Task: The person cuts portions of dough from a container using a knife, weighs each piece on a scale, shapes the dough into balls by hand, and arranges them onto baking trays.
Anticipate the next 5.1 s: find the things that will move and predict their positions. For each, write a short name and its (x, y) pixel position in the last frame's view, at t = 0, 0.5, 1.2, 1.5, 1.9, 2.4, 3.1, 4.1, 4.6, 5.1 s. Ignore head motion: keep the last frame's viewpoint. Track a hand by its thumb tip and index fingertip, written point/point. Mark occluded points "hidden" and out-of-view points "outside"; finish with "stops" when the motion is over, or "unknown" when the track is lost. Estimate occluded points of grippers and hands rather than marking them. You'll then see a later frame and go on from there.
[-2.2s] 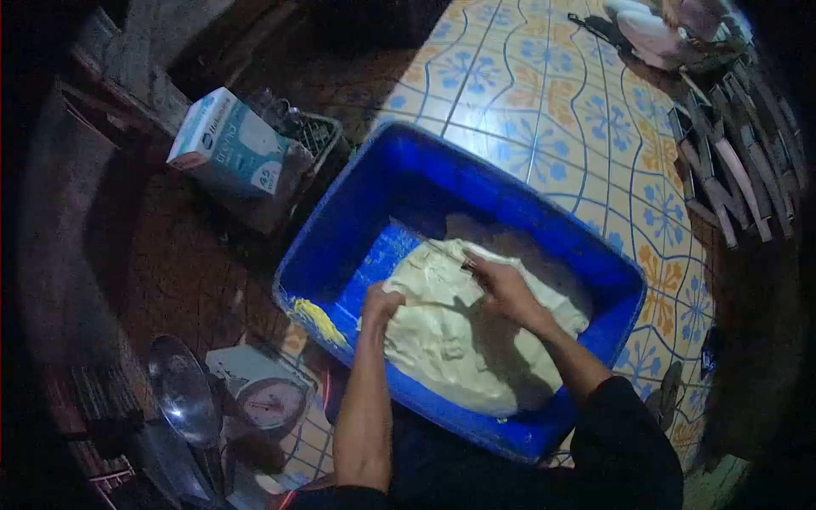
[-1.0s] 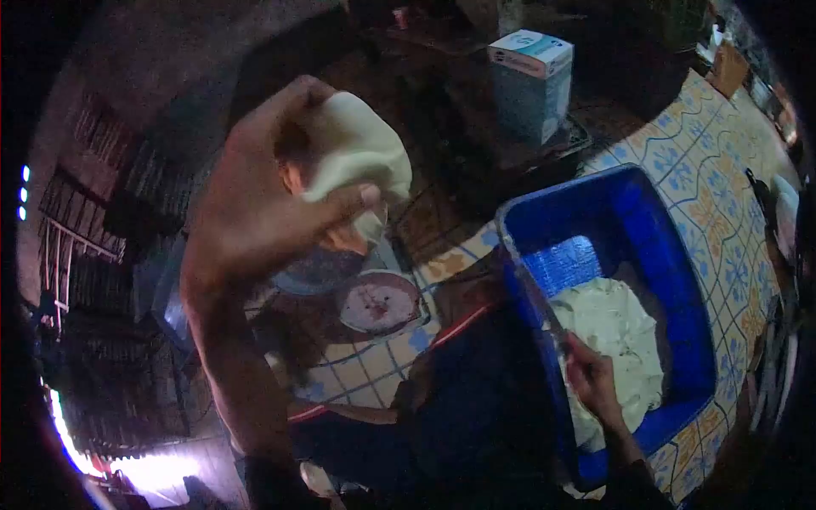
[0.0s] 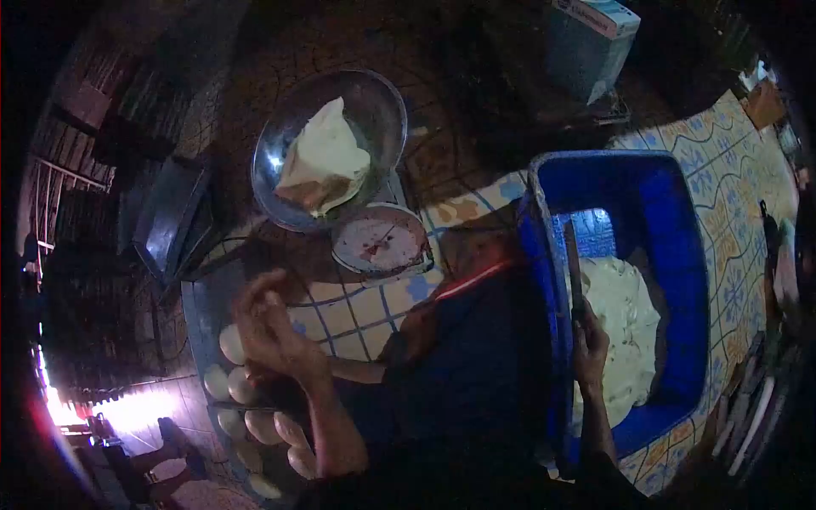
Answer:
long kitchen knife: (575, 274) (586, 268) (301, 267) (426, 272) (686, 271) (644, 276) (633, 276) (479, 147) (305, 273) (699, 270)
pale dough portion: (324, 161) (324, 161) (308, 181) (314, 176) (314, 176) (314, 176) (314, 176) (322, 173) (310, 179) (314, 179)
small dough scrap: hidden hidden (233, 153) (129, 229) hidden hidden hidden hidden hidden hidden
left hand: (271, 290)/(270, 278) (249, 217)/(257, 208) (217, 128)/(221, 128) (113, 316)/(118, 228) (589, 387)/(603, 358) (586, 345)/(591, 330) (583, 347)/(590, 332) (288, 183)/(281, 171) (217, 159)/(220, 157) (604, 387)/(624, 354)
right hand: (579, 324)/(583, 301) (584, 322)/(593, 293) (335, 325)/(316, 284) (455, 345)/(451, 301) (667, 303)/(675, 289) (634, 316)/(639, 303) (627, 317)/(631, 302) (504, 258)/(504, 205) (354, 336)/(319, 292) (675, 313)/(692, 289)

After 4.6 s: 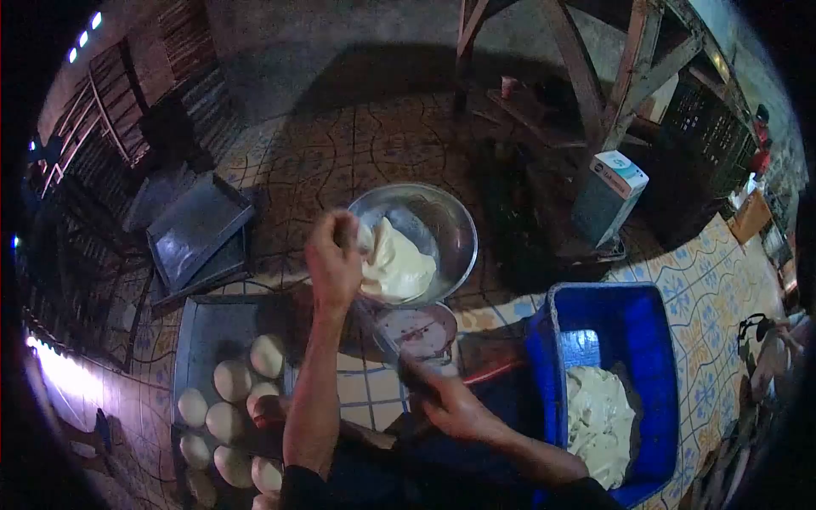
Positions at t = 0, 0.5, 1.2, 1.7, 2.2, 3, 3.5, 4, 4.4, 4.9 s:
long kitchen knife: (383, 338) (669, 366) (612, 389) (502, 275) (406, 350) (569, 352) (612, 395) (604, 411) stops
small dough scrap: hidden hidden hidden hidden (390, 250) (540, 296) hidden hidden hidden hidden
left hand: (352, 219)/(352, 218) (593, 454)/(609, 429) (584, 424)/(592, 412) (395, 279)/(395, 267) (379, 240)/(379, 237) (585, 351)/(585, 314) (582, 449)/(592, 424) (573, 450)/(582, 432) (460, 394)/(456, 357) (336, 357)/(307, 328)
right hand: (424, 394)/(406, 354) (650, 399)/(664, 380) (609, 420)/(615, 404) (523, 344)/(525, 311) (453, 406)/(440, 368) (581, 397)/(580, 372) (614, 422)/(621, 407) (563, 332)/(559, 319) (492, 432)/(482, 387) (410, 455)/(381, 416)

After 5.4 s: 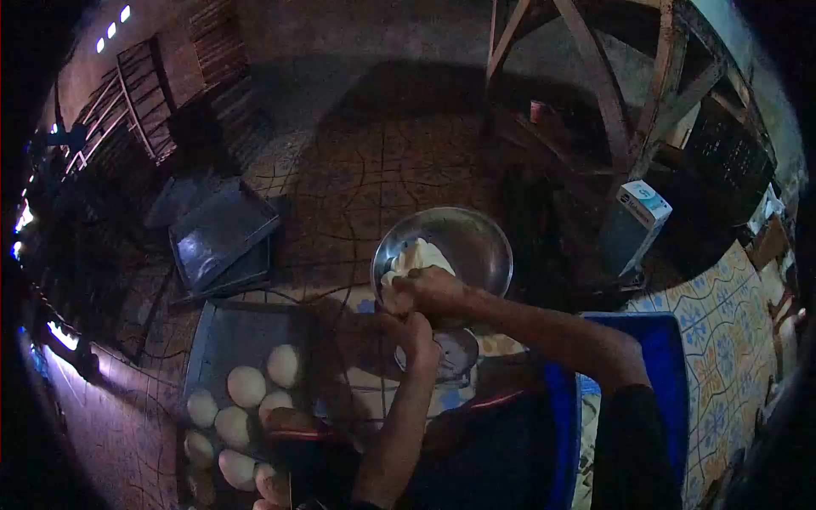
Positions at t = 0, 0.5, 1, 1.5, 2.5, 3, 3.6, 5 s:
pale dough portion: (416, 265) (475, 215) (434, 425) (440, 434) (450, 438) (434, 430) (416, 469) hidden
left hand: (414, 312)/(389, 298) (396, 290)/(387, 279) (408, 413)/(415, 404) (390, 420)/(414, 414) (419, 419)/(428, 413) (395, 409)/(404, 391) (414, 479)/(415, 412) (486, 430)/(489, 405)
right hand: (415, 306)/(400, 285) (508, 178)/(484, 173) (482, 407)/(477, 395) (486, 409)/(473, 404) (446, 425)/(451, 416) (450, 410)/(449, 412) (412, 445)/(403, 420) (513, 418)/(510, 389)

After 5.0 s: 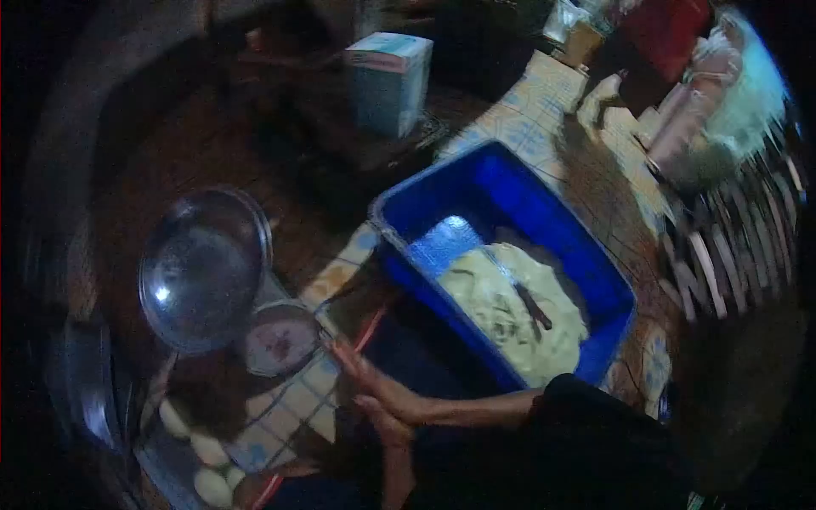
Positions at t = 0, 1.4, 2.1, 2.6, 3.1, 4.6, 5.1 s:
long kitchen knife: (520, 291) (609, 199) (606, 199) (555, 222) (510, 241) (454, 279) (520, 246)
pale dough portion: hidden hidden (531, 280) (533, 297) (500, 262) (209, 268) (220, 277)
left hand: (359, 393)/(345, 362) (551, 276)/(542, 271) (562, 280)/(547, 265) (548, 301)/(547, 282) (530, 250)/(524, 222) (192, 293)/(159, 252) (408, 333)/(402, 322)
right hand: (364, 373)/(346, 336) (613, 241)/(624, 220) (613, 240)/(618, 221) (574, 259)/(571, 234) (523, 302)/(525, 269) (479, 312)/(472, 291) (528, 283)/(528, 263)

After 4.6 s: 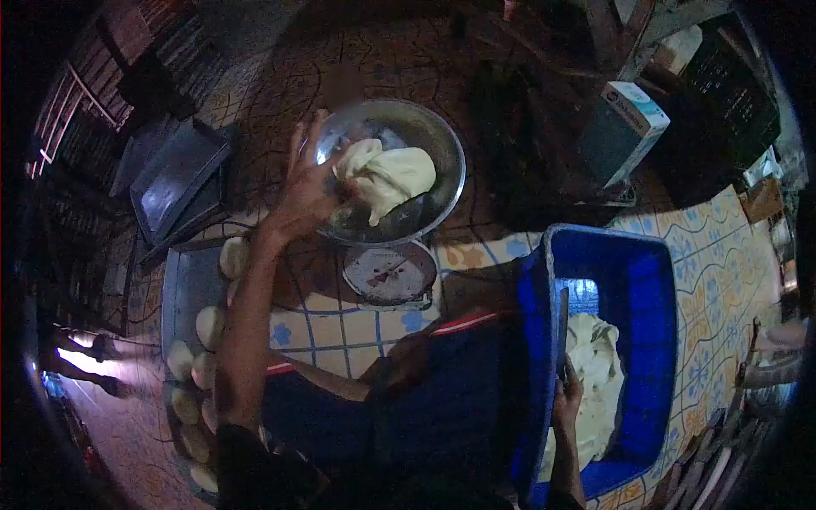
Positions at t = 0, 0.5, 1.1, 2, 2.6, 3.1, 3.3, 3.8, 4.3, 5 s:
long kitchen knife: (562, 334) (626, 349) (642, 358) (583, 349) (631, 347) (616, 344) (591, 348) (600, 387) stops
left hand: (362, 186)/(353, 130) (522, 357)/(525, 345) (571, 408)/(573, 406) (399, 175)/(381, 154) (611, 354)/(608, 345) (562, 372)/(559, 372) (575, 372)/(575, 367) (611, 347)/(608, 333) (372, 216)/(365, 187) (398, 326)/(408, 304)
right hand: (557, 375)/(566, 354) (608, 381)/(619, 366) (634, 388)/(645, 375) (586, 387)/(589, 368) (618, 381)/(627, 365) (607, 381)/(613, 366) (589, 381)/(593, 365) (591, 419)/(597, 400) (567, 327)/(577, 303) (536, 345)/(500, 319)

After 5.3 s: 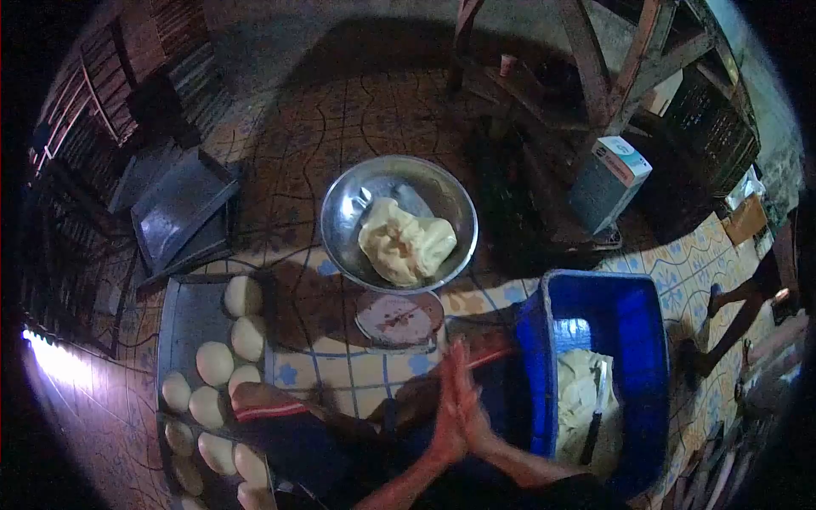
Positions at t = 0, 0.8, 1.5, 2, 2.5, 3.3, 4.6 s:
pale dough portion: (405, 242) (408, 235) (410, 285) (421, 387) (408, 390) (411, 410) (372, 431)
left hand: (466, 396)/(453, 357) (345, 247)/(336, 242) (307, 318)/(315, 285) (378, 386)/(387, 381) (375, 382)/(379, 378) (393, 406)/(402, 396) (390, 447)/(375, 395)
right hand: (461, 402)/(458, 349) (364, 244)/(366, 238) (488, 247)/(445, 233) (444, 369)/(439, 381) (437, 364)/(430, 370) (408, 390)/(410, 385) (350, 417)/(324, 379)

